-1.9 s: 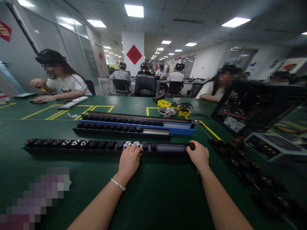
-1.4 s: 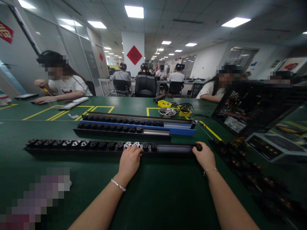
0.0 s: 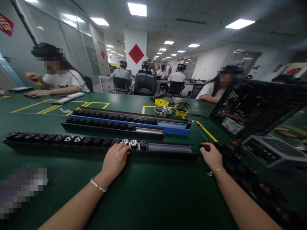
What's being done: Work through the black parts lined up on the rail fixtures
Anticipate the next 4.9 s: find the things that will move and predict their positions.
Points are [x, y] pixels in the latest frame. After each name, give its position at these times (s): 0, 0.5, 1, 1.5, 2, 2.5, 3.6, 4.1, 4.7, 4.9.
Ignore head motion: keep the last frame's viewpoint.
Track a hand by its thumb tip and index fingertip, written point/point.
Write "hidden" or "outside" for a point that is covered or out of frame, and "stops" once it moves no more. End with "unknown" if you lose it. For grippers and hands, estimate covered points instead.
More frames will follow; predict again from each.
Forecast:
black socket module: [206, 148] [200, 143] [199, 139] [198, 134] [199, 137] stops
black socket module: [143, 145] [143, 145] [143, 145] [143, 145] [149, 145] [146, 143] [151, 144] stops
right hand: [202, 148]/[202, 144] [199, 144]/[197, 141] [198, 140]/[196, 136] [198, 134]/[196, 133] [147, 145]/[147, 139] [144, 145]/[145, 142] [150, 145]/[150, 142] [150, 144]/[151, 142] stops

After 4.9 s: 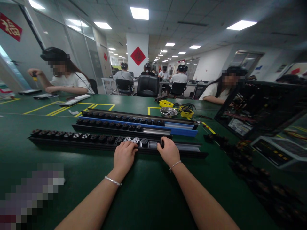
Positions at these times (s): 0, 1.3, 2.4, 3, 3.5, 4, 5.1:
black socket module: [162, 143] [171, 143] [178, 143] [179, 144] [183, 143] [188, 146] [200, 146]
right hand: [160, 143]/[160, 142] [168, 144]/[169, 143] [175, 143]/[177, 139] [177, 144]/[178, 140] [181, 144]/[183, 140] [184, 145]/[190, 147] [194, 145]/[201, 143]

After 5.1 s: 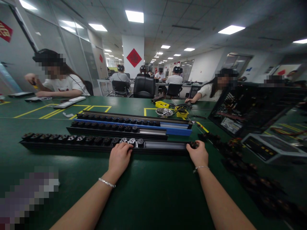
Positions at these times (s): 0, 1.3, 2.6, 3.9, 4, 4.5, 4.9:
black socket module: [194, 145] [196, 145] [203, 145] [209, 146] [209, 144] [209, 147] [209, 147]
right hand: [188, 144]/[195, 141] [192, 145]/[196, 141] [197, 145]/[201, 142] [207, 147]/[209, 143] [206, 145]/[209, 142] [187, 141]/[185, 136] [147, 145]/[147, 138]

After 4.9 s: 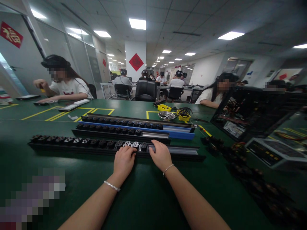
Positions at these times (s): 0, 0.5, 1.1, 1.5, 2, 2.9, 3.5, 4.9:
black socket module: [144, 146] [145, 146] [145, 146] [147, 146] [149, 146] [153, 146] [157, 146] [165, 147]
right hand: [150, 148]/[150, 141] [143, 146]/[143, 143] [144, 146]/[144, 144] [145, 146]/[146, 144] [146, 146]/[147, 145] [151, 146]/[151, 146] [155, 147]/[155, 146] [163, 147]/[163, 146]

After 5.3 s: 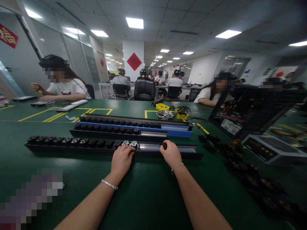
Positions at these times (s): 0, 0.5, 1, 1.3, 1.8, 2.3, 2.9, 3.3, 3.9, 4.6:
black socket module: [165, 146] [166, 145] [166, 146] [168, 146] [171, 146] [172, 147] [174, 147] [178, 148] stops
right hand: [163, 145]/[162, 145] [164, 146]/[163, 145] [165, 146]/[164, 145] [166, 146]/[166, 145] [169, 147]/[168, 145] [170, 147]/[169, 144] [171, 147]/[172, 145] [175, 147]/[176, 145] stops

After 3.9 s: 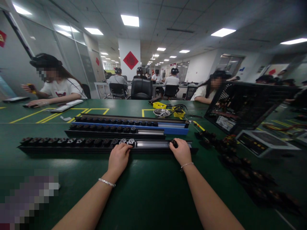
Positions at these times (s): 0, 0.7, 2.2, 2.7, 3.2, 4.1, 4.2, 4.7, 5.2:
black socket module: [175, 143] [175, 142] [184, 142] [187, 142] [190, 142] [193, 142] [194, 142] [197, 142] [209, 146]
right hand: [171, 143]/[172, 141] [172, 142]/[173, 140] [181, 143]/[184, 140] [182, 142]/[189, 139] [185, 142]/[191, 139] [189, 142]/[191, 137] [189, 142]/[191, 137] [193, 143]/[195, 138] [209, 148]/[212, 144]

